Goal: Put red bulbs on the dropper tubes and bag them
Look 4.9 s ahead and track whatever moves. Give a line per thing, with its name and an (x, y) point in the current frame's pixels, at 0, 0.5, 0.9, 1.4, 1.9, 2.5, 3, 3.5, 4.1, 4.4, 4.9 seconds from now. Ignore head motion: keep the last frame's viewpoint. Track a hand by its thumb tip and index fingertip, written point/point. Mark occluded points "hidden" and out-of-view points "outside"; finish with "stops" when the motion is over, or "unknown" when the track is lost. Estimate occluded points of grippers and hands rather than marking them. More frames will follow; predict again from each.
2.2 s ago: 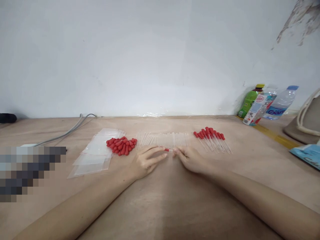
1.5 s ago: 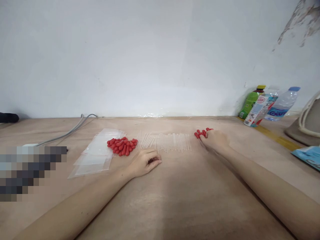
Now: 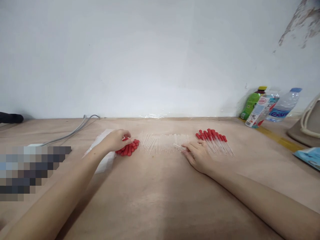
clear dropper tube: (180, 147) (180, 148) (180, 149) (173, 152) (171, 154) (172, 158) (172, 159) (170, 159) (211, 135) hidden hidden
red rubber bulb: hidden (124, 138) (158, 148) (162, 152) (162, 154) (162, 158) (162, 159) (161, 159) (205, 129) (209, 131) hidden
left hand: (132, 139)/(130, 138) (128, 134)/(127, 137) (159, 150)/(159, 147) (164, 155)/(160, 155) (164, 155)/(166, 154) (166, 160)/(168, 160) stops
right hand: (184, 150)/(182, 148) (184, 150)/(182, 149) (185, 151)/(183, 151) (178, 154)/(176, 154) (177, 157)/(173, 156) (177, 157)/(174, 159) (174, 158)/(173, 161) (172, 159)/(175, 163) (208, 134)/(211, 140) (206, 137)/(212, 142) (190, 141)/(193, 144)

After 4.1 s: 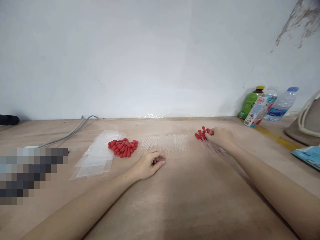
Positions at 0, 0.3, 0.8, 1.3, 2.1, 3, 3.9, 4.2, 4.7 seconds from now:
clear dropper tube: hidden hidden (187, 142) (181, 143) (181, 147) (175, 149) (171, 153) (170, 155) (172, 158)
red rubber bulb: hidden hidden hidden hidden hidden (163, 150) (161, 151) (161, 153) (163, 158)
left hand: (164, 162)/(166, 160) (164, 162)/(166, 161) (165, 162)/(167, 161) (161, 156)/(162, 158) (135, 137)/(137, 133) (159, 153)/(164, 150) (164, 153)/(164, 152) (163, 154)/(165, 154) (165, 159)/(169, 160)
right hand: (207, 134)/(211, 140) (205, 137)/(211, 142) (190, 141)/(192, 144) (182, 144)/(183, 144) (184, 148)/(183, 147) (181, 152)/(177, 151) (175, 159)/(172, 156) (175, 159)/(172, 158) (179, 157)/(174, 159)

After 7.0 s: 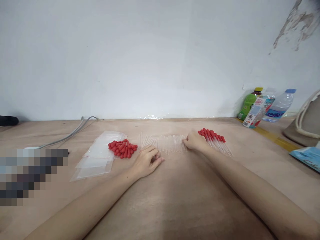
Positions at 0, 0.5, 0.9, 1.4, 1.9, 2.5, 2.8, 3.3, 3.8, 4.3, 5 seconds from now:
clear dropper tube: (184, 142) (182, 140) (183, 149) (180, 150) (172, 156) (172, 157) (173, 159) (172, 160) (171, 160) (207, 134) hidden
red rubber bulb: (144, 150) (144, 150) (144, 150) (148, 145) (162, 154) (163, 156) (165, 160) (162, 162) (163, 161) (201, 127) hidden
left hand: (163, 158)/(158, 161) (139, 146)/(135, 143) (138, 147)/(135, 147) (151, 146)/(149, 146) (164, 156)/(162, 155) (164, 158)/(166, 157) (165, 161)/(168, 161) (167, 163)/(167, 162) (167, 163)/(169, 162) (165, 161)/(160, 163) (164, 161)/(165, 155)
right hand: (185, 140)/(188, 142) (184, 138)/(186, 142) (184, 151)/(186, 152) (181, 152)/(182, 153) (177, 159)/(173, 158) (176, 158)/(172, 159) (177, 159)/(172, 160) (175, 160)/(173, 162) (173, 160)/(173, 166) (204, 132)/(206, 136) (195, 139)/(201, 146)

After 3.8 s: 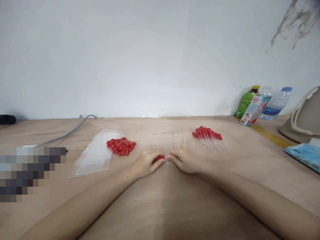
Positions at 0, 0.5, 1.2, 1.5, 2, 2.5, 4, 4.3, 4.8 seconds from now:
clear dropper tube: (169, 157) (204, 132) hidden hidden hidden hidden hidden hidden hidden
red rubber bulb: (160, 158) (198, 124) hidden hidden hidden hidden hidden hidden hidden
clear dropper tube: hidden hidden hidden (190, 142) (184, 136) (178, 142) (169, 149) (169, 152) (169, 155)
left hand: (164, 161)/(166, 159) (162, 158)/(157, 160) (162, 158)/(162, 153) (162, 158)/(163, 153) (154, 148)/(153, 147) (135, 143)/(138, 140) (159, 152)/(160, 148) (161, 152)/(160, 150) (161, 155)/(163, 156)
right hand: (170, 158)/(170, 163) (201, 130)/(203, 134) (193, 137)/(198, 143) (192, 139)/(195, 145) (186, 139)/(189, 142) (182, 144)/(184, 146) (175, 153)/(173, 151) (174, 155)/(174, 157) (174, 157)/(172, 158)

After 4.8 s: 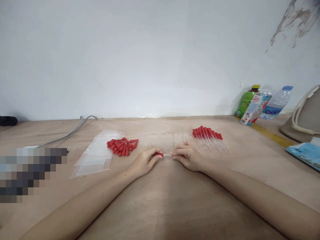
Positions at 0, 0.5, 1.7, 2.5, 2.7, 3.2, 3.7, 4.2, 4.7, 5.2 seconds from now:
clear dropper tube: (169, 155) (170, 155) (168, 158) (196, 135) hidden hidden hidden hidden hidden hidden
red rubber bulb: (160, 154) (159, 157) (159, 159) (190, 129) (192, 131) stops
clear dropper tube: hidden hidden hidden hidden hidden (188, 141) (184, 137) (177, 144) (175, 146) (168, 148)
red rubber bulb: hidden hidden hidden hidden hidden hidden hidden (136, 140) (150, 141) (158, 149)
left hand: (161, 155)/(163, 156) (163, 158)/(164, 158) (163, 162)/(166, 152) (157, 154)/(158, 147) (157, 154)/(158, 148) (157, 154)/(158, 147) (144, 139)/(146, 138) (134, 140)/(136, 141) (150, 142)/(151, 142) (160, 151)/(161, 150)
right hand: (174, 157)/(172, 158) (175, 155)/(171, 156) (170, 158)/(172, 164) (198, 134)/(198, 139) (195, 136)/(196, 139) (191, 138)/(194, 142) (189, 139)/(190, 140) (179, 146)/(174, 142) (179, 148)/(176, 147) (173, 151)/(169, 150)

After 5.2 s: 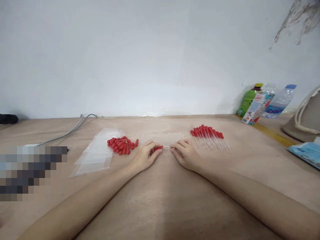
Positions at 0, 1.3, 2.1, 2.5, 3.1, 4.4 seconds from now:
clear dropper tube: (169, 147) (169, 153) (170, 156) (170, 152) (194, 138) hidden
red rubber bulb: (158, 147) (160, 154) (161, 156) (160, 153) (190, 131) (190, 133)
left hand: (161, 149)/(162, 149) (163, 155)/(165, 154) (166, 158)/(168, 157) (164, 157)/(165, 151) (159, 153)/(159, 143) (151, 141)/(148, 133)
right hand: (174, 150)/(170, 149) (173, 153)/(170, 154) (171, 155)/(170, 159) (171, 153)/(170, 156) (194, 136)/(198, 141) (192, 140)/(195, 145)

